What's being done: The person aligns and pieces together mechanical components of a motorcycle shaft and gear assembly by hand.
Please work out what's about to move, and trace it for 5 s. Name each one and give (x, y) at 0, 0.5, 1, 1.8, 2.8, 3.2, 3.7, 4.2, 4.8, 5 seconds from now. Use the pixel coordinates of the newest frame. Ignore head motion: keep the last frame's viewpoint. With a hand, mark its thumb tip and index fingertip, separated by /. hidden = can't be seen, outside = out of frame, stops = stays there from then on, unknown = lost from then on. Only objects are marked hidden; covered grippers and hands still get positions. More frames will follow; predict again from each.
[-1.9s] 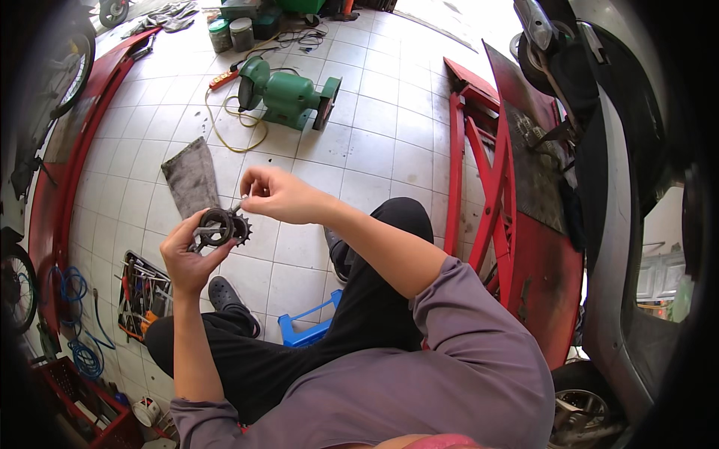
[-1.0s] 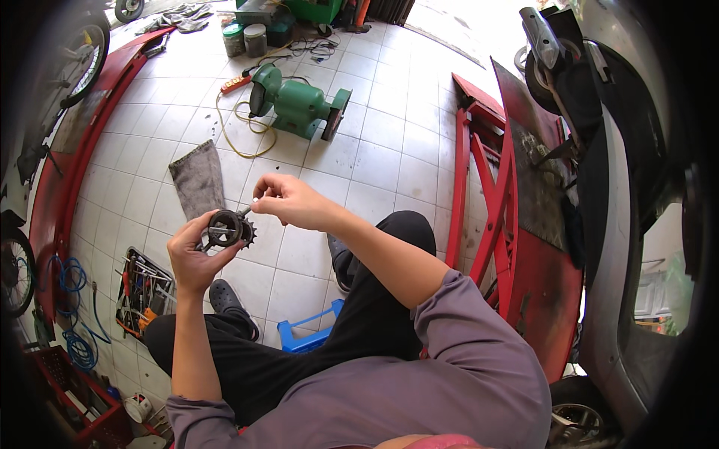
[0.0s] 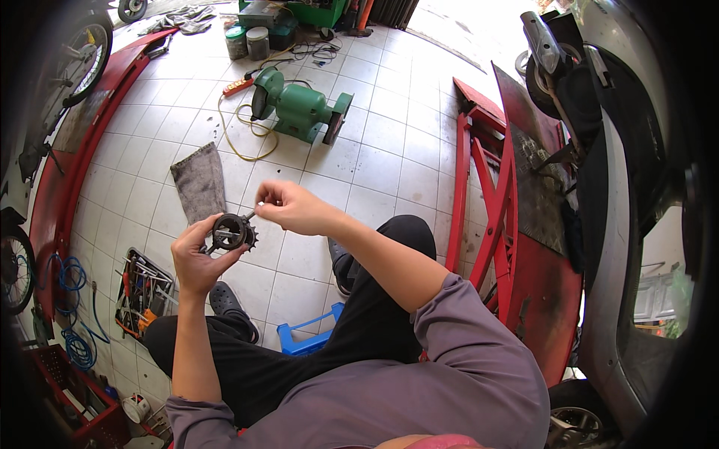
right hand: (251, 207)/(261, 211) (251, 197)/(265, 213) (256, 210)/(270, 216) (256, 210)/(267, 216) (262, 200)/(262, 201) (264, 197)/(266, 202) (254, 189)/(267, 206) (261, 193)/(266, 206) (257, 204)/(266, 215) (256, 200)/(264, 213)

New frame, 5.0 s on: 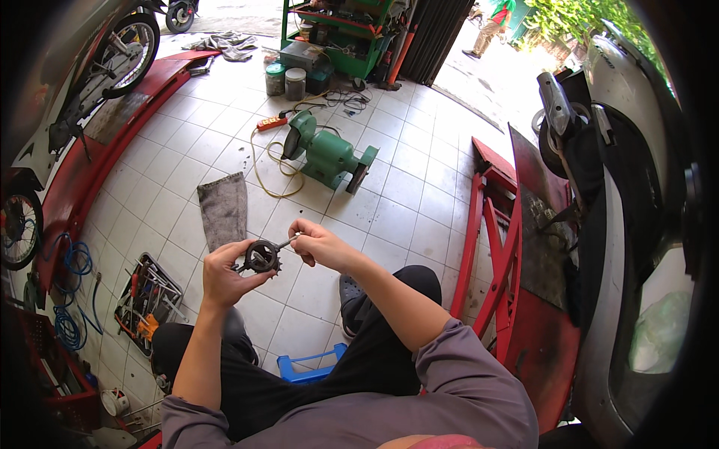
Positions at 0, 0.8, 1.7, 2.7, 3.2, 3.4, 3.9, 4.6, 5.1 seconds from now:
dark toothed sprocket with ring hub: (263, 257) hidden (266, 259) (266, 259) (265, 258) (265, 258) (268, 263) (291, 240) (304, 231)
steel bolt: (240, 268) hidden (244, 270) (243, 271) (243, 269) (242, 270) (247, 273) (273, 251) (278, 246)
right hand: (289, 233)/(293, 246) (282, 248)/(288, 256) (283, 245)/(285, 244) (282, 241)/(286, 250) (285, 247)/(288, 251) (286, 245)/(287, 247) (273, 245)/(274, 263) (300, 234)/(300, 231) (310, 225)/(305, 223)

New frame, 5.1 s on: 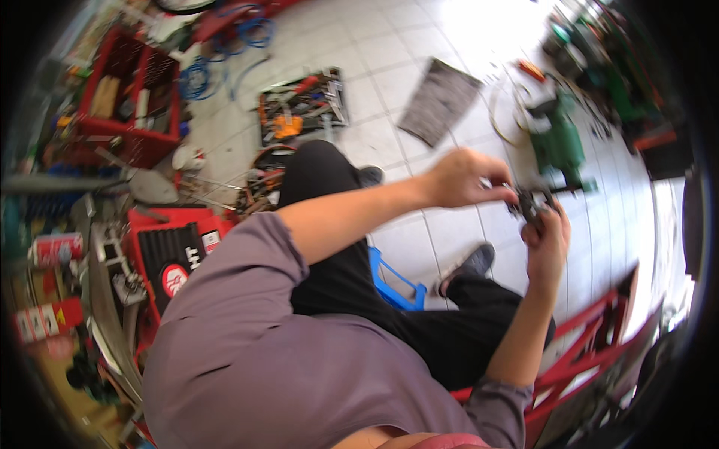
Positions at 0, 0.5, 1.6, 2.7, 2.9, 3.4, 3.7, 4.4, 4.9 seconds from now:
dark toothed sprocket with ring hub: (534, 204) (531, 204) (519, 196) (527, 204) (524, 202) (519, 199) (517, 202) (513, 203) (511, 204)
steel bolt: (509, 193) hidden (496, 187) (501, 193) (502, 191) (494, 189) (493, 193) stops
left hand: (508, 201)/(500, 190) (509, 203)/(494, 193) (175, 121)/(203, 122) (507, 173)/(509, 157) (493, 204)/(501, 185) (489, 200)/(494, 183) (489, 196)/(487, 187) stops
right hand: (544, 207)/(539, 199) (543, 205)/(540, 201) (525, 199)/(530, 195) (536, 208)/(532, 203) (533, 204)/(531, 202) (526, 201)/(525, 201) (525, 203)/(524, 204) (519, 204)/(518, 204) (516, 204)/(515, 205)

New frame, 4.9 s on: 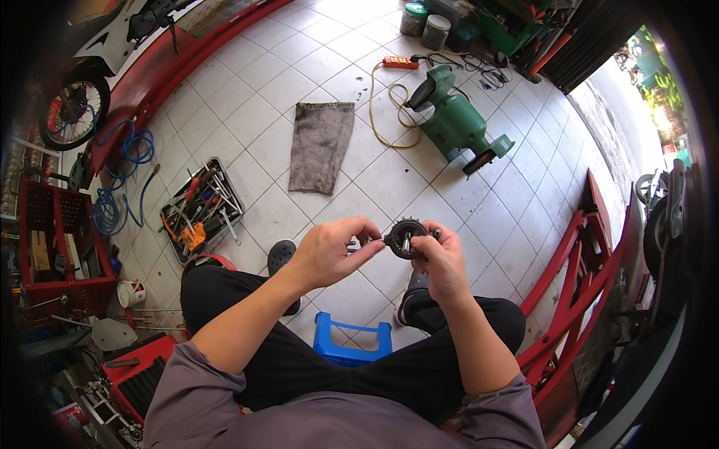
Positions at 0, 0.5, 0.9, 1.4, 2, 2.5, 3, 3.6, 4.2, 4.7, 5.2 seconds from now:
left hand: (378, 246)/(373, 238) (384, 258)/(380, 235) (378, 244)/(372, 233) (378, 248)/(373, 229) (382, 244)/(378, 215) (381, 242)/(376, 220) (385, 247)/(381, 221) (381, 237)/(378, 223) (385, 245)/(382, 234) stops

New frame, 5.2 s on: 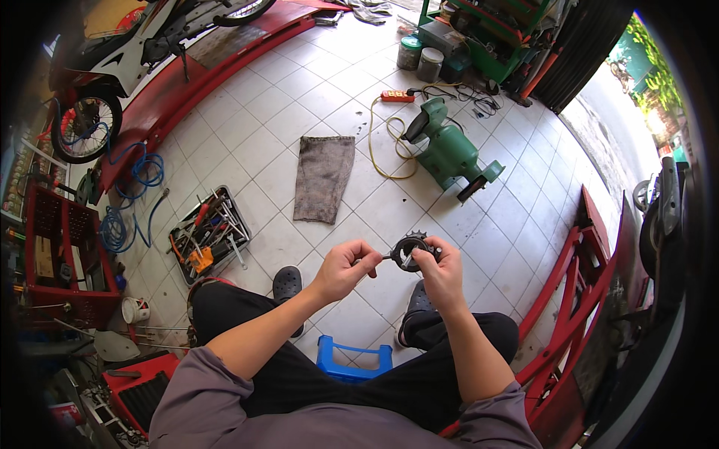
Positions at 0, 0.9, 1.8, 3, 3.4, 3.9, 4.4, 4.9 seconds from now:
steel bolt: (384, 257) (384, 259) (380, 264) (374, 265) (378, 267) (373, 267) stops
left hand: (377, 257)/(378, 256) (379, 264)/(377, 260) (381, 269)/(380, 263) (384, 269)/(383, 268) stops

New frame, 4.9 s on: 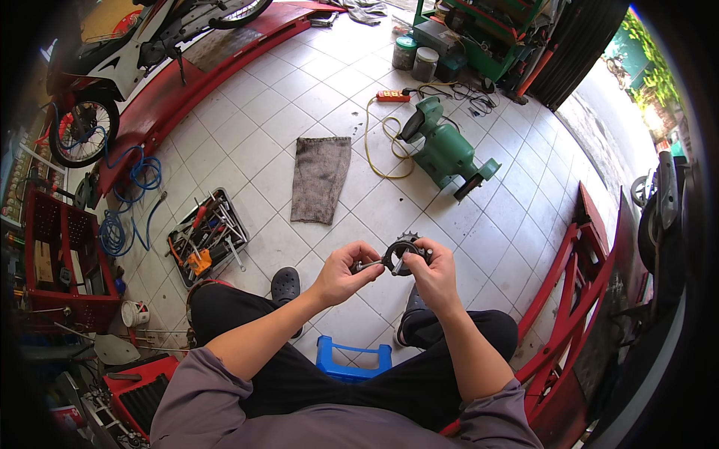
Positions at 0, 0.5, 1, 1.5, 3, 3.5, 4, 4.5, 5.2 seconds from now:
left hand: (378, 264)/(377, 268) (379, 264)/(380, 266) (380, 265)/(382, 268) (379, 267)/(381, 264) (381, 267)/(380, 268) (381, 267)/(382, 273) (381, 266)/(368, 295) (383, 273)/(380, 271) (362, 245)/(370, 268)

